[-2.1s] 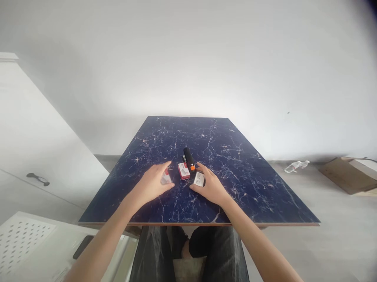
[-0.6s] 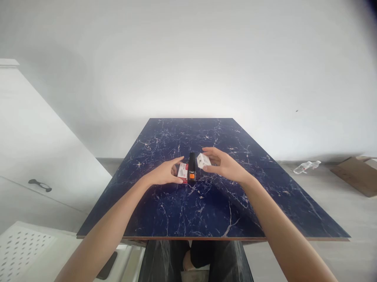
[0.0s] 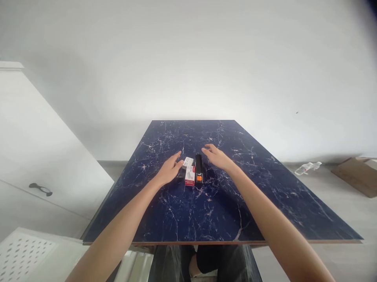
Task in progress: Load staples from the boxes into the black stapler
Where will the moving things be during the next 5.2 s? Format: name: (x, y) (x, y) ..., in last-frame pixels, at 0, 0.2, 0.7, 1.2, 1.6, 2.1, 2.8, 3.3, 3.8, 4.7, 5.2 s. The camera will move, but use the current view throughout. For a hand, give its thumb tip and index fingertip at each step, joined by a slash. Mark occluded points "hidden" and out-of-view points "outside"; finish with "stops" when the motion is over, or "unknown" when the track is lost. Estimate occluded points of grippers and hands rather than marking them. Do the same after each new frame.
black stapler with orange button: (199, 170) (200, 170) (204, 166) (279, 156) (283, 157) (287, 163) (287, 163) (287, 163) (287, 163) (287, 163) (230, 163)
red and white staple box: (190, 176) (190, 177) (193, 173) (268, 162) (271, 166) (271, 166) (271, 166) (271, 166) (271, 166) (271, 166) (218, 162)
red and white staple box: (190, 183) (190, 184) (194, 180) (268, 167) (270, 172) (270, 172) (270, 172) (270, 172) (270, 172) (270, 172) (218, 168)
small white box: (188, 163) (192, 163) (194, 162) (264, 155) (261, 156) (261, 156) (261, 156) (261, 156) (261, 156) (261, 156) (215, 153)
left hand: (182, 160)/(181, 152) (189, 165)/(189, 158) (196, 185)/(193, 154) (275, 174)/(263, 147) (229, 162)/(230, 153) (187, 155)/(187, 146) (189, 156)/(188, 150) (194, 160)/(190, 147) (193, 162)/(190, 154) (183, 155)/(177, 142) (155, 158)/(153, 151)
right hand: (202, 149)/(204, 146) (202, 157)/(201, 156) (200, 169)/(201, 162) (277, 158)/(272, 156) (291, 156)/(292, 151) (211, 159)/(210, 147) (210, 157)/(217, 149) (205, 164)/(209, 154) (206, 164)/(210, 153) (291, 161)/(294, 158) (226, 160)/(227, 159)

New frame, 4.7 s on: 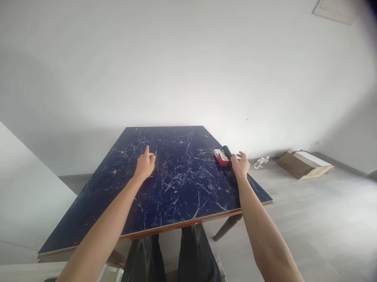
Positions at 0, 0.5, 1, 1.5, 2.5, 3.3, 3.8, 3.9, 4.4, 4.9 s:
black stapler with orange button: (227, 154) (188, 158) (130, 165) (134, 166) (144, 161) stops
red and white staple box: (222, 158) (184, 161) (156, 163) (125, 166) (119, 162) (140, 165) (144, 167) stops
red and white staple box: (222, 163) (184, 166) hidden hidden (123, 166) stops
small white box: (217, 153) (182, 154) (161, 155) (139, 156) stops
left hand: (154, 157)/(148, 146) (126, 162)/(124, 157) (126, 162)/(127, 160) (126, 169)/(122, 164) (117, 166)/(115, 161) (133, 169)/(136, 161) (138, 172)/(140, 166) (139, 171)/(140, 167) (142, 170)/(141, 169) (141, 170)/(140, 161)
right hand: (234, 155)/(237, 152) (190, 159)/(192, 158) unknown

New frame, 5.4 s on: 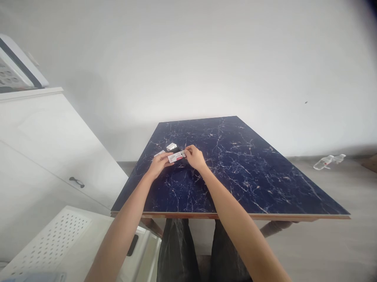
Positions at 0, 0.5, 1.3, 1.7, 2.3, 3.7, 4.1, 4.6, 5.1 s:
black stapler with orange button: (176, 150) (176, 150) (176, 150) (176, 150) (176, 150) (176, 150) (169, 157) stops
red and white staple box: (176, 157) (174, 156) (174, 154) (174, 156) (172, 155) (169, 170) stops
small white box: (171, 146) (171, 146) (171, 146) (171, 146) (171, 146) (171, 146) (171, 146) (171, 146) (183, 141)
left hand: (172, 156)/(173, 154) (171, 155)/(170, 153) (169, 154)/(169, 153) (171, 156)/(170, 154) (169, 155)/(166, 154) (163, 155)/(165, 156) (163, 155)/(166, 155) (156, 160)/(161, 156) (152, 160)/(156, 158)
right hand: (186, 151)/(185, 151) (187, 147)/(186, 148) (183, 150)/(183, 152) (186, 147)/(184, 148) (182, 148)/(181, 147) (191, 152)/(192, 147) (177, 163)/(179, 148) (180, 150)/(172, 141) (183, 143)/(187, 141)

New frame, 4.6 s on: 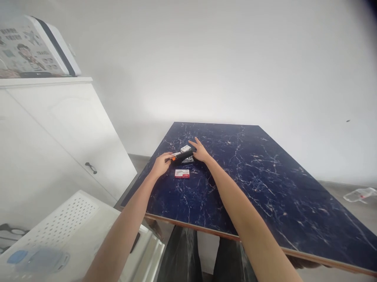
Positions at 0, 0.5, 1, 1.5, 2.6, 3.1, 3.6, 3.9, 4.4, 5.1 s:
black stapler with orange button: (183, 157) (185, 158) (185, 158) (185, 158) (211, 162) (216, 169) (215, 169) (213, 166) stops
red and white staple box: (182, 173) (182, 173) (182, 173) (182, 173) (182, 173) (182, 173) (182, 173) (205, 188) (210, 185) (222, 178)
red and white staple box: (175, 155) (174, 158) (171, 160) (170, 163) hidden (198, 175) (199, 179) stops
small white box: (186, 149) (200, 145) (194, 165) (193, 165) (212, 176) (218, 183) (218, 183) (218, 183) (245, 171) (256, 171)
left hand: (170, 160)/(175, 157) (167, 159)/(171, 159) (171, 163)/(171, 159) (164, 154)/(169, 150) (206, 169)/(205, 164) (201, 176)/(202, 167) (202, 173)/(202, 166) (202, 170)/(203, 164) (198, 167)/(200, 161) (198, 167)/(199, 163)
right hand: (195, 154)/(189, 143) (200, 147)/(204, 145) (193, 168)/(196, 166) (194, 168)/(195, 160) (216, 173)/(215, 173) (226, 168)/(227, 168) (236, 172)/(232, 171) (210, 193)/(210, 186) (246, 163)/(246, 162) (227, 183)/(224, 175)

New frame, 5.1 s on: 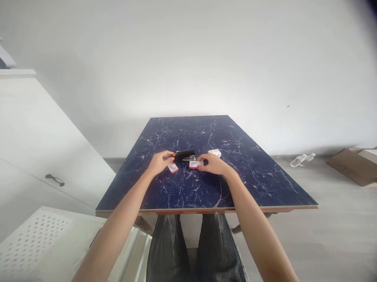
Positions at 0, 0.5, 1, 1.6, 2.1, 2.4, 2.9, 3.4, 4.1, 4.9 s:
red and white staple box: (196, 164) (198, 165) (191, 161) (187, 159) (187, 160) (184, 159) (178, 162) (181, 158) stops
left hand: (173, 158)/(174, 154) (173, 158)/(174, 156) (177, 156)/(180, 154) (181, 159)/(186, 153) (182, 160)/(185, 156) (181, 159)/(181, 157) (175, 155)/(177, 153) (175, 154)/(178, 153) (178, 157)/(180, 156) (176, 156)/(178, 154)
right hand: (200, 168)/(197, 162) (202, 169)/(201, 161) (194, 166)/(195, 158) (190, 165)/(192, 155) (189, 167)/(190, 156) (192, 161)/(192, 155) (190, 168)/(189, 166) (195, 160)/(191, 159) (193, 163)/(191, 163) (196, 158)/(196, 159)

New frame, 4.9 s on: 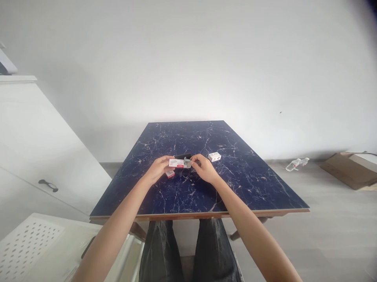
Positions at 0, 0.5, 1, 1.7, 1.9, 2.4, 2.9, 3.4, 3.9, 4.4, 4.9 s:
red and white staple box: (177, 163) (175, 160) (174, 161) (179, 165) (179, 164) (177, 163) (180, 164) (181, 164) (181, 164) (183, 168) (187, 175)
strip of metal staples: (188, 161) (199, 152) hidden hidden hidden hidden hidden hidden hidden hidden hidden
left hand: (173, 160)/(174, 159) (171, 159)/(172, 157) (171, 159)/(172, 158) (175, 161)/(176, 161) (175, 161)/(177, 161) (174, 160)/(174, 160) (176, 162)/(177, 161) (175, 163)/(178, 160) (175, 164)/(178, 160) (178, 168)/(182, 165) (170, 165)/(176, 165)
right hand: (192, 162)/(192, 164) (203, 152)/(203, 156) (205, 152)/(206, 155) (191, 167)/(189, 168) (192, 166)/(193, 168) (192, 161)/(188, 163) (190, 164)/(189, 166) (191, 164)/(190, 167) (191, 163)/(191, 168) (190, 167)/(188, 172) (202, 156)/(199, 158)

